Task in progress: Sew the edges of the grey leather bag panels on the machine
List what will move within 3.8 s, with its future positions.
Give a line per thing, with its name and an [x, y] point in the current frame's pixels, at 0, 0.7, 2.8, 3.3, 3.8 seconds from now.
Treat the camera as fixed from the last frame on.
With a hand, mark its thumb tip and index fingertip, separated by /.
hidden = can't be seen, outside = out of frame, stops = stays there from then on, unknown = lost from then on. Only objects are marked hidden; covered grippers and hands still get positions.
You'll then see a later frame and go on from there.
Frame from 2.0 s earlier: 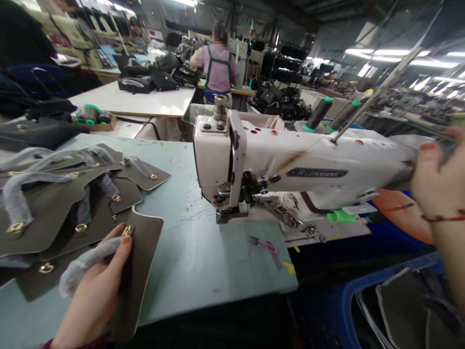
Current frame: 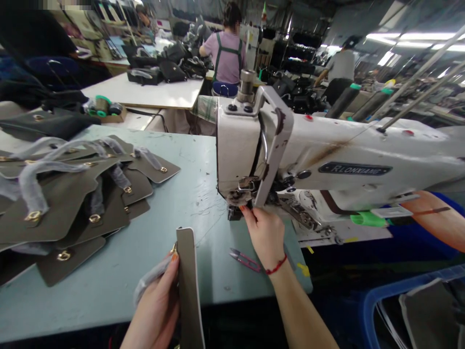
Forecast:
grey leather bag panel with wrapped handle: [187, 289] [211, 292] [202, 201] stops
grey leather bag panel with wrapped handle: [52, 202] [52, 202] outside outside outside
left hand: [183, 257]/[186, 248] [210, 257]/[215, 247] [51, 305]/[76, 306] unknown
right hand: [240, 210]/[246, 226] [220, 241]/[214, 255] [241, 270]/[239, 249] [243, 336]/[241, 338] [271, 298]/[261, 277]

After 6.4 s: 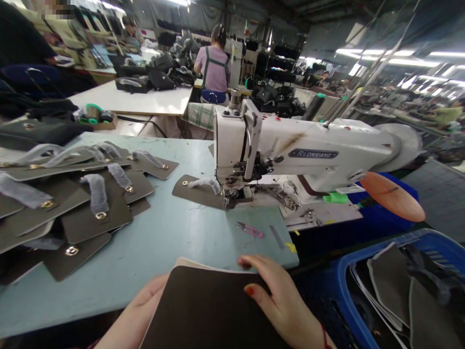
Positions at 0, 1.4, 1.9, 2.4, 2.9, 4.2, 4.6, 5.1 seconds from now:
grey leather bag panel with wrapped handle: [211, 310] [214, 313] [207, 310] [204, 303] [201, 300] [199, 307] [179, 247] [192, 254]
right hand: [248, 287]/[241, 266] [229, 277]/[222, 283] [221, 274]/[213, 285] [209, 275]/[200, 278] [207, 278]/[198, 271] [210, 268]/[218, 285] [235, 248]/[230, 255] [205, 264]/[213, 280]

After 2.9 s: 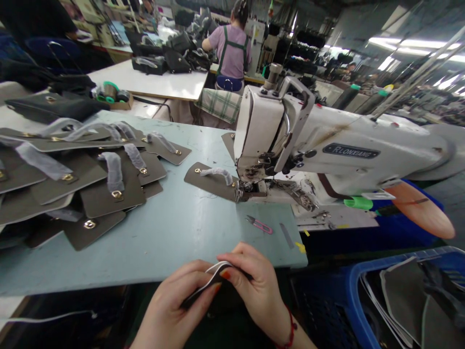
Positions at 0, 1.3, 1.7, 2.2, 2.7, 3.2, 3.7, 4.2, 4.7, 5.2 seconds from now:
grey leather bag panel with wrapped handle: [217, 291] [213, 294] [200, 236] [200, 245] [215, 194] [219, 202] [222, 201] stops
left hand: [214, 285]/[218, 291] [205, 264]/[201, 285] [162, 271]/[181, 256] [206, 266]/[210, 259] [233, 186]/[233, 191] [239, 183]/[237, 180] [238, 184]/[238, 184] [238, 191]/[233, 196] [235, 190]/[234, 194] [238, 186]/[232, 189]
right hand: [223, 270]/[214, 261] [225, 260]/[229, 276] [249, 243]/[241, 248] [218, 254]/[224, 271] [237, 197]/[232, 211] [238, 194]/[230, 206] [240, 194]/[232, 205] [240, 194]/[235, 205] [240, 192]/[233, 204] [237, 191]/[230, 200]

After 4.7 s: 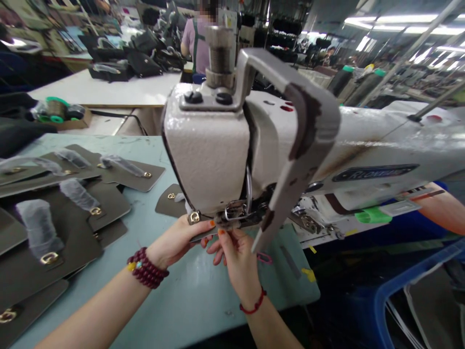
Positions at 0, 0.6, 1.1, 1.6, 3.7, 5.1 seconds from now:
grey leather bag panel with wrapped handle: [171, 202] [171, 202] [171, 202] hidden [114, 159] hidden
grey leather bag panel with wrapped handle: [203, 229] [203, 229] [197, 219] [184, 213] [189, 232] [157, 250]
pink thread snips: [264, 258] [264, 258] [264, 258] [264, 258] [264, 253] [279, 248]
left hand: [215, 225]/[215, 229] [216, 225]/[209, 229] [215, 220]/[208, 234] [216, 226]/[216, 244] [99, 114]/[94, 113] unknown
right hand: [221, 228]/[214, 247] [218, 227]/[210, 242] [217, 226]/[208, 243] [221, 226]/[220, 247] [266, 256]/[263, 257] [225, 231]/[222, 253]

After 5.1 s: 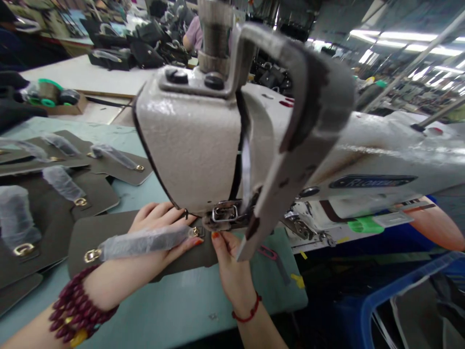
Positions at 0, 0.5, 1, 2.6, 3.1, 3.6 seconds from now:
grey leather bag panel with wrapped handle: [142, 247] [147, 245] [143, 245] [168, 241] [162, 242] [161, 240]
right hand: [215, 232]/[210, 254] [225, 243]/[204, 251] [211, 245]/[198, 253] [211, 225]/[206, 253] [215, 231]/[208, 253] [214, 230]/[209, 247]

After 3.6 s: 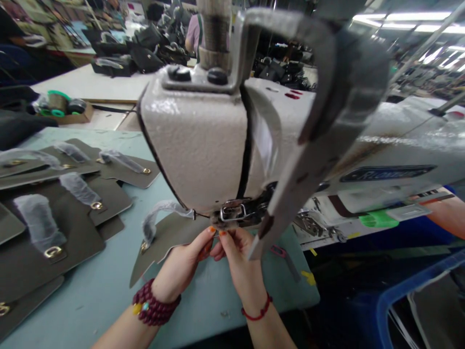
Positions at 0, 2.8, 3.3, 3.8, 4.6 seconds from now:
grey leather bag panel with wrapped handle: [171, 240] [216, 299] [211, 298] [211, 299] [207, 280]
left hand: [212, 229]/[208, 249] [217, 221]/[222, 213] unknown
right hand: [222, 230]/[217, 246] [221, 233]/[228, 251] [223, 271]/[221, 291] [227, 269]/[222, 290] [221, 230]/[214, 249]

